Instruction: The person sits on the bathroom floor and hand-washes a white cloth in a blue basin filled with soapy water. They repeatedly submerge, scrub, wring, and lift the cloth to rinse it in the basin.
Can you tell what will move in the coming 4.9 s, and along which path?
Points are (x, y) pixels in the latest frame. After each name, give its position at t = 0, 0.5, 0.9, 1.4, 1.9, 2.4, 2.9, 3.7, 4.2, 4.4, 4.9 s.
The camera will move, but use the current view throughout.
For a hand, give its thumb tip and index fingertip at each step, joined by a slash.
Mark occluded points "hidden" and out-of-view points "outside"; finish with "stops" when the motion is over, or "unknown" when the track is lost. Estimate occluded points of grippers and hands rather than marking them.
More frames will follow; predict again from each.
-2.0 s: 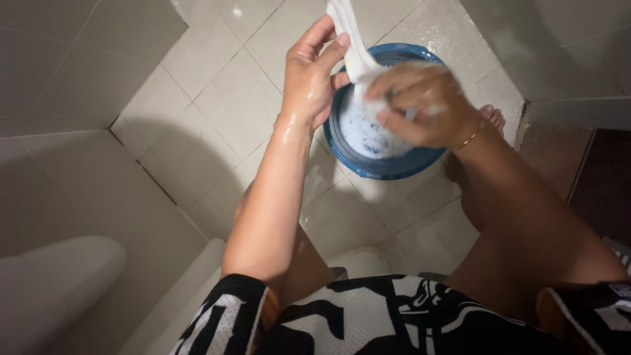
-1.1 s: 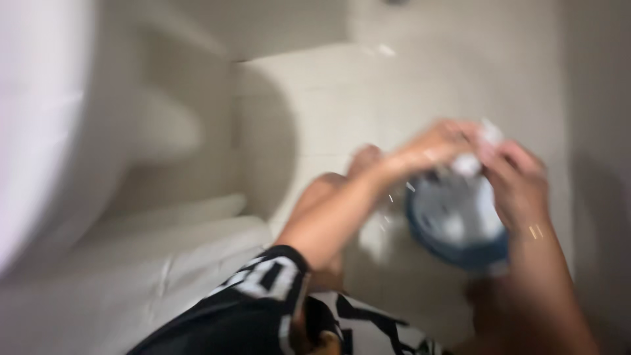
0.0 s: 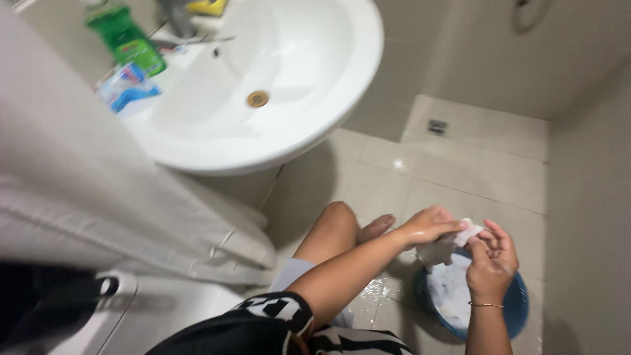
white cloth garment: (449, 243) (440, 251) (447, 260) (473, 260) (456, 270) (454, 311) (478, 300) (494, 293) (500, 296) (494, 284) (500, 291)
left hand: (460, 227)/(451, 226) (470, 237)/(467, 236) (486, 240)/(482, 247) (462, 222)/(466, 232) (472, 242)/(473, 259) (490, 274)/(484, 284) (497, 264)/(492, 267) (506, 264)/(501, 270) (512, 276)/(506, 280) (512, 277)/(509, 282) (504, 278)/(513, 272)
right hand: (474, 238)/(485, 222) (463, 249)/(472, 237) (463, 252)/(468, 250) (517, 277)/(512, 262) (450, 276)/(458, 280) (498, 279)/(499, 291) (529, 310)/(516, 308) (518, 309)/(510, 303) (536, 317)/(539, 316) (542, 324)/(549, 312) (514, 312)/(519, 312)

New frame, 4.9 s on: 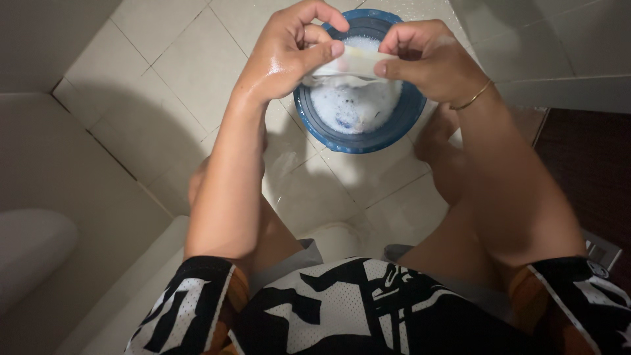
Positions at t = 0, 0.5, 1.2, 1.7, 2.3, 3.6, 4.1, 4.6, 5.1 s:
white cloth garment: (351, 66) (363, 65) (364, 84) (365, 69) (370, 66) (361, 90) (362, 87) (372, 55) (380, 50)
left hand: (340, 49)/(342, 32) (346, 60)/(341, 49) (343, 74)/(344, 74) (337, 67)/(339, 66) (341, 50)/(337, 59) (360, 53)/(380, 64) (368, 55)/(379, 72) (342, 27)/(318, 56) (337, 39)/(312, 50)
right hand: (378, 71)/(382, 66) (384, 63)/(389, 58) (376, 86)/(381, 84) (376, 69)/(384, 64) (412, 52)/(404, 51) (357, 72)/(359, 78) (363, 65)/(368, 61) (413, 40)/(425, 43) (441, 14)/(428, 12)

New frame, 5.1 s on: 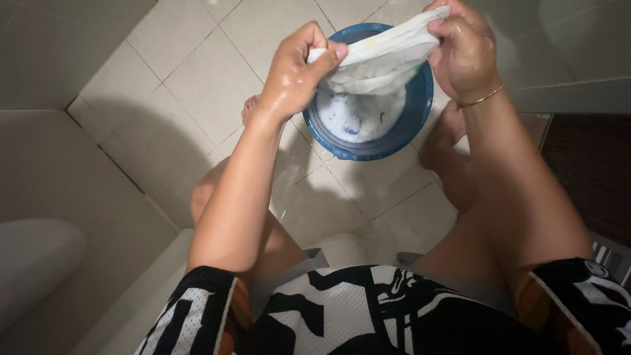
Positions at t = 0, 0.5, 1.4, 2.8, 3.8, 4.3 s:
white cloth garment: (383, 59) (391, 59) (377, 61) (368, 67) (378, 57) (363, 66)
left hand: (342, 50)/(317, 61) (351, 62)/(362, 57) (350, 65)/(340, 55) (343, 63)/(333, 64) (342, 59)/(325, 59) (332, 41)/(337, 51)
right hand: (440, 24)/(428, 23) (418, 24)/(416, 28) (404, 59)/(427, 61) (401, 61)/(420, 55) (436, 29)/(438, 26) (393, 71)/(409, 63)

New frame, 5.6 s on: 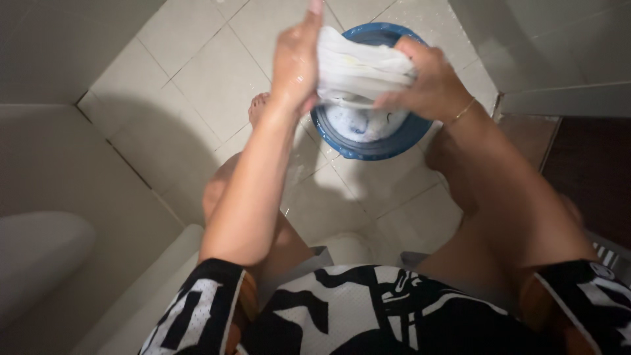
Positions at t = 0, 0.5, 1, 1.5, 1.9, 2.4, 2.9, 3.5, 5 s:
white cloth garment: (363, 69) (382, 75) (373, 87) (366, 98) (373, 108) (364, 80) (352, 97) (372, 95) hidden
left hand: (312, 11)/(316, 57) (347, 39)/(362, 46) (381, 63)/(393, 87) (378, 51)/(392, 61) (366, 51)/(385, 69) (285, 13)/(301, 51) (363, 71)/(380, 76) (353, 50)/(368, 68) (365, 52)/(385, 63)
right hand: (382, 102)/(393, 74) (399, 70)/(397, 71) (382, 59)/(392, 70) (365, 72)/(371, 78) (390, 47)/(391, 54) (398, 88)/(408, 80) (367, 64)/(366, 59) (374, 63)/(385, 66) (354, 80)/(369, 86)

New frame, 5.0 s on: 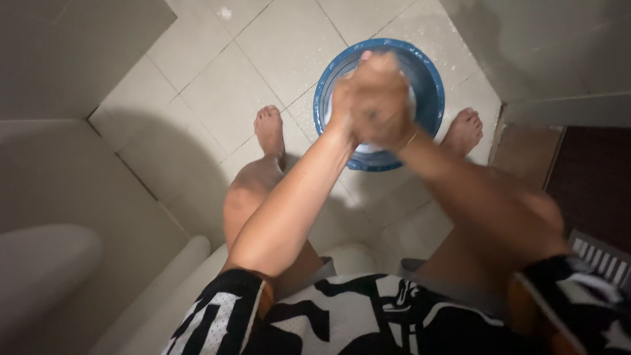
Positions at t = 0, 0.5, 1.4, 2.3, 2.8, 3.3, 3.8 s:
white cloth garment: hidden (361, 88) (382, 98) (364, 87) (379, 88) (389, 81) (383, 89)
left hand: (366, 54)/(386, 63) (352, 46)/(349, 76) (393, 107)/(387, 103) (346, 50)/(343, 61) (386, 70)/(383, 74) (386, 77)/(388, 66) (375, 86)/(385, 69)
right hand: (356, 82)/(372, 87) (450, 34)/(465, 33) (446, 54)/(449, 50) (402, 102)/(395, 101) (381, 83)/(385, 87) (401, 74)/(396, 73) (392, 102)/(400, 95)

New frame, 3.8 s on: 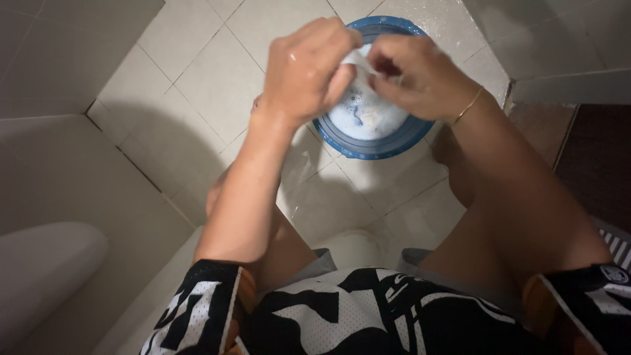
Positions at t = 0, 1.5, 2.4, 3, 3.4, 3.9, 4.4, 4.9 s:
white cloth garment: (359, 67) (383, 40) (371, 32) (369, 32) (371, 35) (356, 37) (379, 30) (369, 28)
left hand: (346, 64)/(354, 42) (306, 50)/(319, 39) (305, 2)/(301, 10) (311, 19)/(311, 11) (323, 18)/(325, 14) (285, 1)/(288, 17) outside (373, 20)/(393, 28)
right hand: (373, 82)/(382, 74) (452, 16)/(440, 15) (454, 1)/(445, 18) (454, 6)/(452, 11) (467, 6)/(449, 6) (405, 52)/(401, 25) outside/(464, 6) (361, 38)/(367, 37)

